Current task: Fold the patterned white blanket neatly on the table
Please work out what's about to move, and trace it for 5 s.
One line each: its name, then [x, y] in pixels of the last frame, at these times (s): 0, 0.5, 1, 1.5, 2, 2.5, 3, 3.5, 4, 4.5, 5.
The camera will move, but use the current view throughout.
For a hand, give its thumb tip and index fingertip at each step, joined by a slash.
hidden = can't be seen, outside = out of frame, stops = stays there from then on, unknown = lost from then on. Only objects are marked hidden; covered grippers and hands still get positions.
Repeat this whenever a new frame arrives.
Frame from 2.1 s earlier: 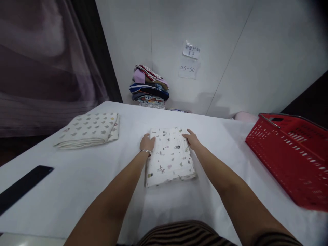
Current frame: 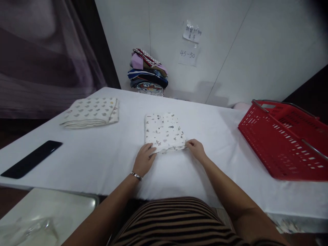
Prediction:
left hand: [155, 153]/[156, 149] [155, 151]/[157, 149] [155, 151]/[158, 150] [155, 153]/[158, 149] [155, 153]/[157, 149] [154, 153]/[157, 149] [152, 153]/[154, 148] [152, 153]/[154, 148] [153, 153]/[155, 148] [154, 153]/[154, 147] [173, 147]/[173, 139]
right hand: [187, 143]/[186, 145] [182, 143]/[185, 146] [182, 144]/[183, 145] [184, 144]/[186, 145] [185, 144]/[184, 144] [187, 145]/[187, 144] [188, 145]/[187, 145] [182, 138]/[184, 136] [180, 136]/[182, 137] [183, 136]/[184, 136] [183, 136]/[182, 134]

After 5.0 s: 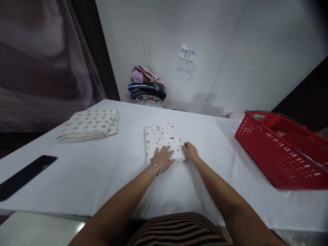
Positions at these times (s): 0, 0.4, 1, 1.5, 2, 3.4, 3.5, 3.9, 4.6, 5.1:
left hand: [174, 159]/[173, 150] [175, 160]/[174, 152] [161, 151]/[160, 143] [161, 151]/[160, 144] [159, 133]/[155, 128] [158, 133]/[154, 128] [159, 135]/[154, 130] unknown
right hand: [183, 146]/[182, 144] [166, 147]/[168, 139] [166, 145]/[169, 137] [167, 134]/[172, 129] [167, 134]/[171, 129] [163, 131]/[168, 126] [163, 131]/[168, 126] [163, 130]/[167, 126] [166, 143]/[168, 137] [166, 144]/[169, 137]

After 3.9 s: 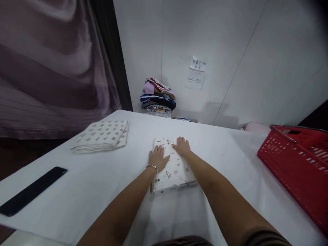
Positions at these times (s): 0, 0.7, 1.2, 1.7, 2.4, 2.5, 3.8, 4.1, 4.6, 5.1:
white blanket with small mixed prints: [173, 163] [172, 161] [173, 161] [173, 160] [174, 161] [175, 161] [178, 167] [178, 168] [177, 168] [174, 167]
right hand: [173, 144]/[177, 139] [175, 160]/[178, 152] [175, 161]/[178, 152] [180, 166]/[182, 156] [195, 170]/[198, 162] [193, 171]/[196, 162] [191, 194]/[184, 184] [193, 193]/[185, 185] [185, 192]/[181, 178] [188, 181]/[187, 169]

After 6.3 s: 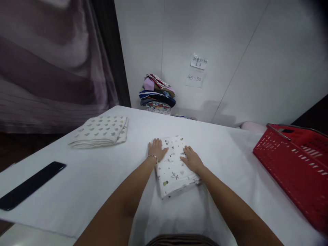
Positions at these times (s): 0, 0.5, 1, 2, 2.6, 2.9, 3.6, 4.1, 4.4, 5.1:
left hand: [168, 147]/[161, 140] [167, 148]/[161, 141] [167, 148]/[162, 140] [160, 168]/[152, 158] [153, 194]/[150, 180] [152, 193]/[149, 182] [151, 192]/[151, 189] [152, 192]/[152, 188] [152, 189]/[153, 187] [153, 188]/[153, 187]
right hand: [182, 158]/[184, 149] [172, 142]/[175, 136] [177, 144]/[179, 138] [194, 177]/[196, 165] [194, 180]/[197, 168] [194, 181]/[196, 169] [170, 200]/[168, 183] [167, 188]/[164, 178] [167, 189]/[164, 179] [162, 191]/[161, 188]

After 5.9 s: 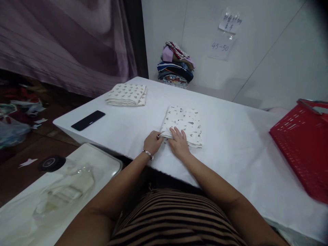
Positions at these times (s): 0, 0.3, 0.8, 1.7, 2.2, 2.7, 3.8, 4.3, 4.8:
right hand: [170, 141]/[168, 142] [168, 140]/[167, 140] [166, 140]/[167, 141] [168, 140]/[167, 139] [167, 139]/[166, 140] [166, 140]/[165, 142] [200, 143]/[195, 138] [200, 147]/[194, 143] [205, 142]/[203, 141]

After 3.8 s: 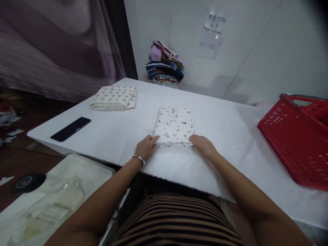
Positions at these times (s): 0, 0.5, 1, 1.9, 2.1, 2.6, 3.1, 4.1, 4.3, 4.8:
left hand: [154, 145]/[159, 137] [153, 145]/[158, 138] [155, 137]/[154, 133] [193, 144]/[191, 144] [193, 144]/[191, 144] [195, 142]/[192, 144] [193, 144]/[193, 145] [194, 139]/[191, 141] [194, 141]/[193, 141] [194, 139]/[194, 137]
right hand: [194, 143]/[188, 139] [194, 147]/[188, 143] [199, 141]/[197, 141] [196, 142]/[196, 144] [196, 142]/[196, 144] [196, 143]/[196, 144] [197, 144]/[196, 143] [195, 142]/[197, 144] [195, 141]/[196, 143] [197, 137]/[197, 139]

